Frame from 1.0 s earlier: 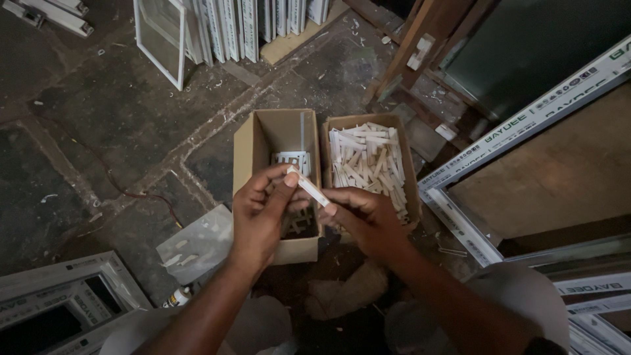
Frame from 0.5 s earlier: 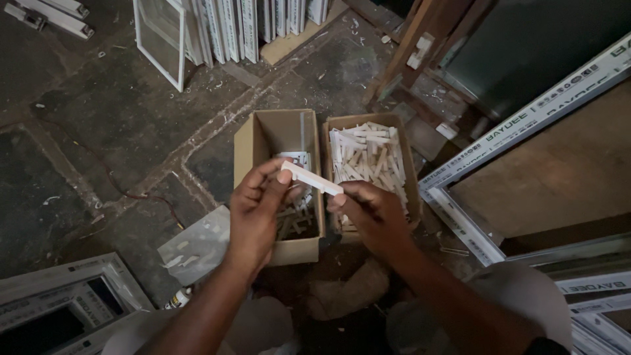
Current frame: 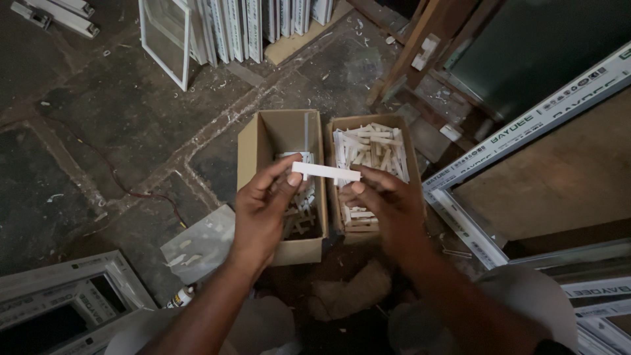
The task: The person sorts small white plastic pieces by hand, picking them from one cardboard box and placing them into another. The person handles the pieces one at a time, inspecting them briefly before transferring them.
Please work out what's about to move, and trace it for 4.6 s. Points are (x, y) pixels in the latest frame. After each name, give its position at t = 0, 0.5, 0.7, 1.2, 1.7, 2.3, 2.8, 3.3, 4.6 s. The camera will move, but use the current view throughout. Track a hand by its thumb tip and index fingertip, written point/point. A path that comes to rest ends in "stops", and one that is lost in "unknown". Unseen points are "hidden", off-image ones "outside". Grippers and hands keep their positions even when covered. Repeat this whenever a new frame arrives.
small white plastic strip: (326, 172) (335, 175) (334, 178) (339, 180) (341, 188) hidden hidden hidden hidden
left hand: (295, 179)/(298, 157) (297, 179)/(306, 164) (301, 178)/(306, 165) (307, 181)/(308, 171) (310, 197)/(311, 187) (271, 204)/(266, 198) (286, 202)/(269, 194) (288, 203)/(275, 191) (299, 207)/(285, 190)
right hand: (357, 187)/(353, 169) (364, 185)/(362, 167) (364, 184)/(359, 170) (373, 182)/(368, 174) (372, 190)/(375, 182) (405, 167)/(401, 162) (374, 177)/(373, 177) (371, 216)/(368, 208) (376, 193)/(372, 184)

